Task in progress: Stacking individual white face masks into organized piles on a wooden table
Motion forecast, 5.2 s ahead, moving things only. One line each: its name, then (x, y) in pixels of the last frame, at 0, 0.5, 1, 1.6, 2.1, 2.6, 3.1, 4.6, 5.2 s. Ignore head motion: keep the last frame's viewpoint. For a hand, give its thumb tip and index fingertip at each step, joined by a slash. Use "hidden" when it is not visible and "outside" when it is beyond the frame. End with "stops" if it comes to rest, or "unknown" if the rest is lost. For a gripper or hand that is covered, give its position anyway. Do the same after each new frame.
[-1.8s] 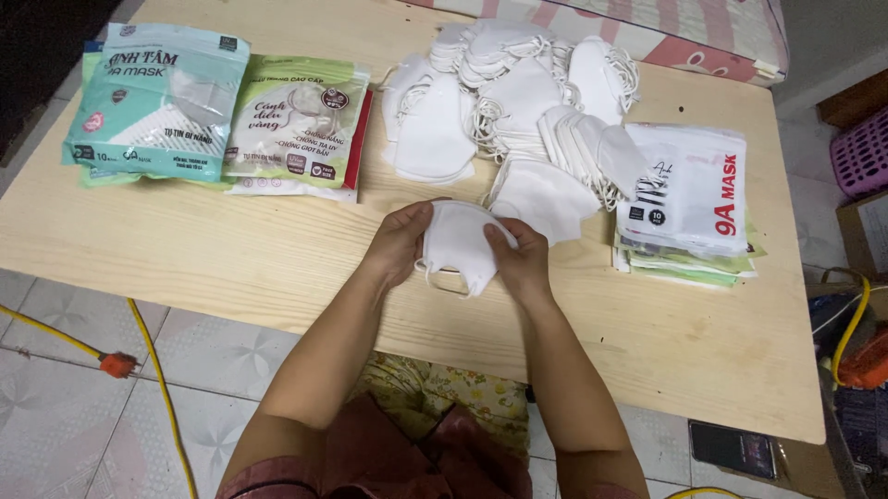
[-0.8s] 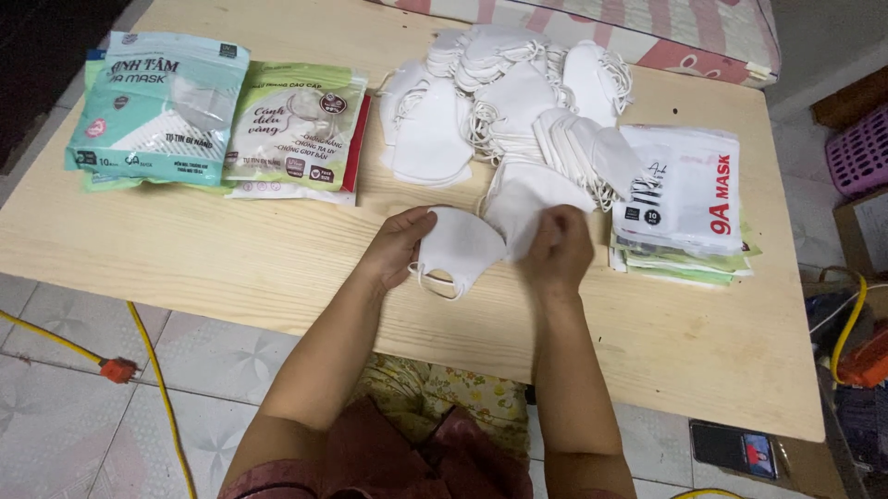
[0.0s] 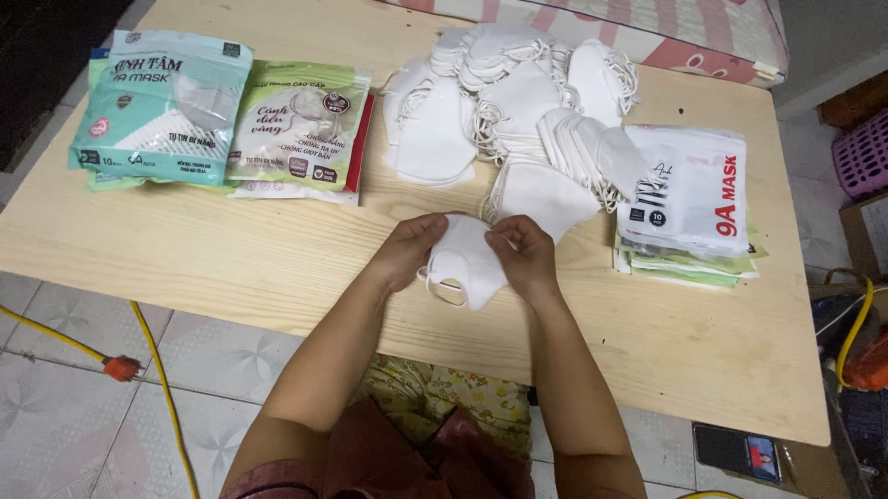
white face mask: hidden (539, 200) (539, 200) (555, 200) (471, 243) (471, 246) (470, 245) hidden hidden
white face mask: hidden hidden hidden hidden hidden (539, 194) (531, 202) (474, 246) (472, 243)
left hand: (448, 222)/(463, 218) (446, 224)/(457, 217) (443, 217)/(452, 211) (440, 216)/(448, 210) (430, 209)/(444, 211) (442, 216)/(453, 215) (442, 216)/(451, 213) (445, 228)/(453, 204) (440, 227)/(459, 222)
right hand: (489, 235)/(495, 228) (548, 210)/(603, 173) (567, 205)/(575, 190) (599, 205)/(611, 207) (500, 223)/(504, 222) (525, 216)/(538, 209) (560, 207)/(565, 205) (564, 216)/(570, 214) (593, 205)/(603, 206)

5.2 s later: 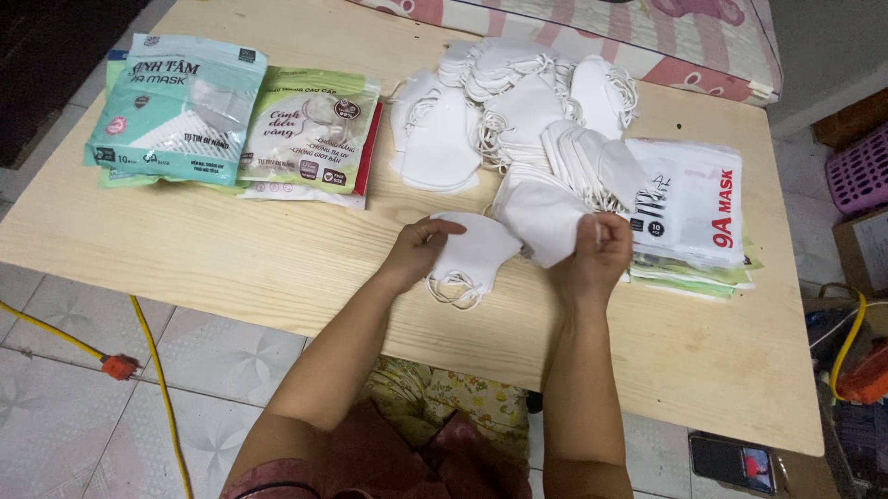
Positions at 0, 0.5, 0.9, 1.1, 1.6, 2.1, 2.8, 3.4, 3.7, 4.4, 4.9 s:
white face mask: (542, 220) (504, 237) (473, 250) (477, 253) (474, 253) hidden hidden hidden hidden hidden hidden
white face mask: hidden hidden (536, 205) (536, 205) (547, 205) (479, 247) (476, 251) hidden hidden hidden hidden
white face mask: hidden hidden hidden hidden hidden (540, 200) (532, 207) (533, 223) (476, 246) stops
left hand: (443, 234)/(462, 230) (437, 209)/(458, 221) (448, 228)/(456, 222) (452, 233)/(456, 224) (449, 224)/(454, 227) (443, 210)/(458, 219) (451, 224)/(456, 223) (448, 222)/(455, 222) (439, 212)/(452, 221) (450, 231)/(451, 199) (451, 239)/(461, 229)
right hand: (595, 216)/(604, 217) (540, 222)/(546, 220) (520, 224)/(529, 221) (556, 226)/(583, 207) (590, 223)/(597, 221) (510, 237)/(514, 233) (556, 224)/(577, 212) (559, 217)/(566, 218) (504, 235)/(511, 233) (559, 229)/(581, 214) (549, 229)/(568, 214)

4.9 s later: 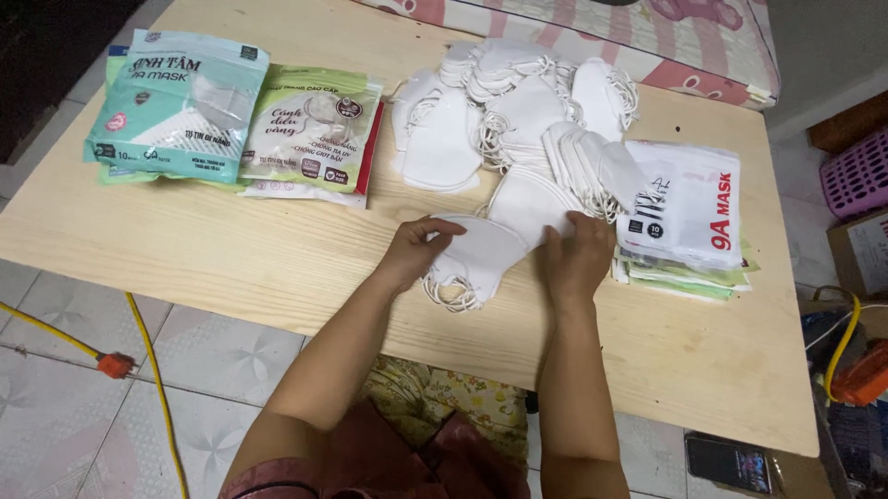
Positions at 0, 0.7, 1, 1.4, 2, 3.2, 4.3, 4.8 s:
white face mask: (531, 208) (518, 241) (476, 254) (478, 257) (473, 255) hidden hidden hidden
white face mask: hidden hidden (528, 204) (527, 207) (544, 229) (479, 258) hidden hidden
white face mask: hidden hidden hidden hidden hidden (505, 206) (477, 258) (476, 261)
left hand: (452, 240)/(462, 230) (452, 231)/(462, 225) (451, 225)/(456, 223) (452, 227)/(459, 227) (444, 212)/(458, 228) (459, 234)/(462, 229) (450, 211)/(463, 224) (456, 241)/(458, 221)
right hand: (550, 231)/(569, 216) (567, 220)/(575, 220) (509, 236)/(515, 232) (546, 230)/(570, 215) (576, 221)/(588, 219) (530, 232)/(554, 216) (523, 235)/(517, 229) (517, 235)/(544, 227)

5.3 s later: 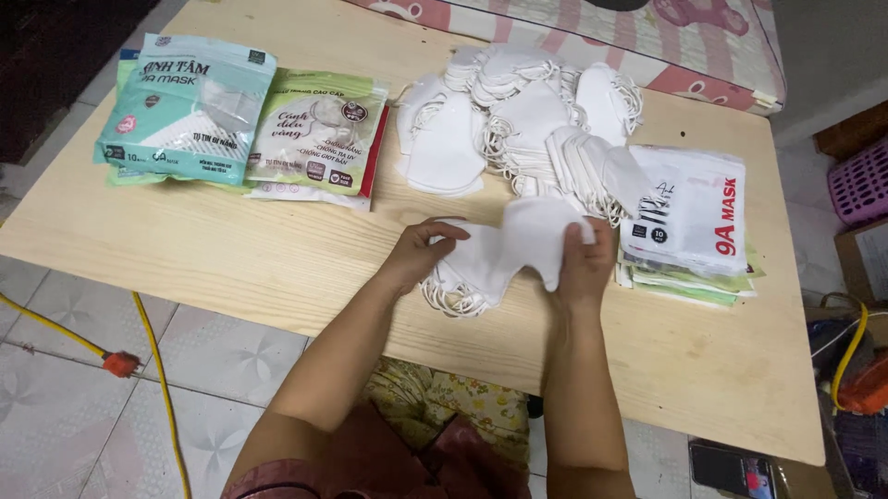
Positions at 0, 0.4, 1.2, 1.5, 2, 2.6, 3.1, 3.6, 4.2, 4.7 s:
stack of white face masks: (462, 268) (479, 263) (481, 264) (482, 264) (470, 294) (476, 304) (467, 286) (463, 292) (468, 304) (464, 285)
fanned bundle of white masks: (597, 171) (597, 171) (582, 161) (631, 146) (568, 221) (552, 222) (565, 223) stops
white face mask: (536, 240) (487, 255) (488, 258) (489, 257) (478, 287) (483, 292) (473, 271) (470, 276) (480, 293) (479, 276)
left hand: (456, 243)/(468, 234) (464, 237)/(467, 235) (461, 240)/(461, 241) (462, 240)/(463, 240) (454, 259)/(453, 260) (458, 286)/(451, 277) (445, 270)/(436, 264) (446, 274)/(436, 267) (451, 281)/(446, 272) (452, 266)/(448, 260)
right hand: (585, 224)/(586, 222) (518, 237)/(521, 229) (571, 183)/(612, 145) (639, 171)/(660, 146) (541, 247)/(555, 216) (548, 261)/(576, 238) (549, 262)/(584, 242) (548, 264)/(572, 249) (551, 273)/(574, 261) (555, 257)/(581, 242)

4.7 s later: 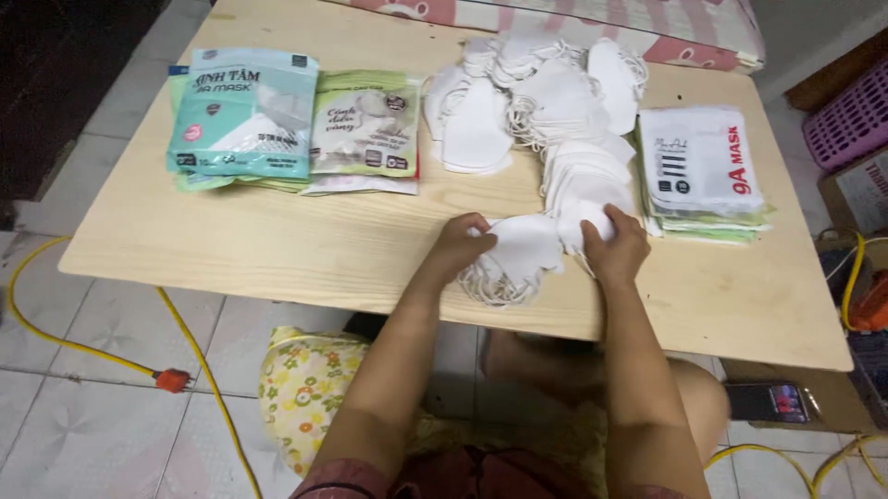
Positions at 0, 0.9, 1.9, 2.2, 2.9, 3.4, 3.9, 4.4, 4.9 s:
stack of white face masks: (512, 255) (507, 247) (535, 241) (543, 245) (555, 241) (547, 246) (546, 245) (547, 247) (537, 249)
white face mask: (522, 247) (521, 218) (541, 232) hidden hidden hidden hidden hidden hidden
white face mask: (584, 225) (599, 236) (648, 236) (578, 247) (563, 234) (555, 239) (553, 238) (554, 240) hidden
white face mask: hidden hidden hidden hidden hidden (598, 217) (595, 218) (592, 214) (588, 244)
left hand: (496, 240)/(490, 236) (493, 196)/(490, 186) (508, 205)/(518, 205) (536, 209)/(548, 212) (537, 214)/(544, 207) (528, 218)/(535, 207) (530, 217)/(537, 209) (529, 218)/(538, 210) (532, 221)/(542, 214)
right hand: (586, 223)/(608, 206) (646, 217)/(655, 210) (654, 240)/(667, 222) (577, 244)/(579, 238) (600, 209)/(608, 196) (613, 221)/(627, 208) (600, 220)/(619, 199) (600, 220)/(610, 205) (597, 234)/(603, 228)

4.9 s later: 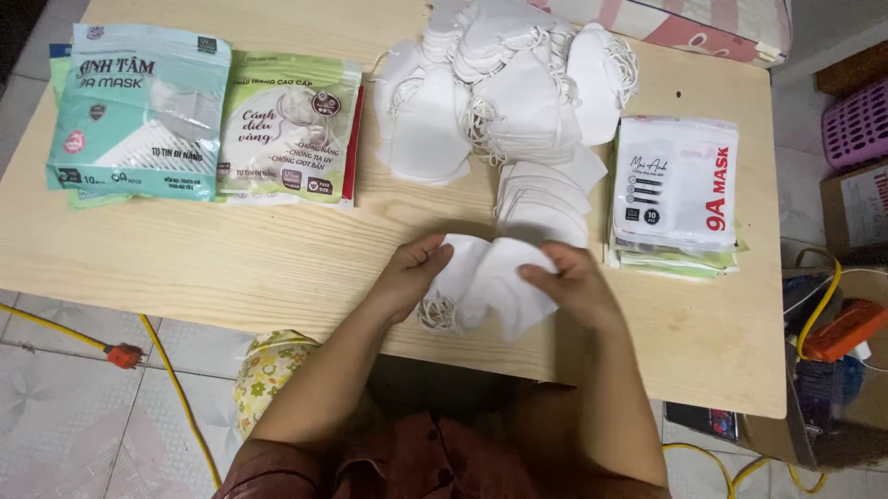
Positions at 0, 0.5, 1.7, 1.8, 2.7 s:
white face mask: (509, 284) (479, 283) (473, 275) hidden hidden
white face mask: hidden (546, 228) (558, 242) (530, 271) (479, 280)
right hand: (521, 273)/(528, 268) (491, 263)/(495, 253) (596, 234)/(608, 233) (554, 253)/(566, 241) (549, 229)/(569, 202)

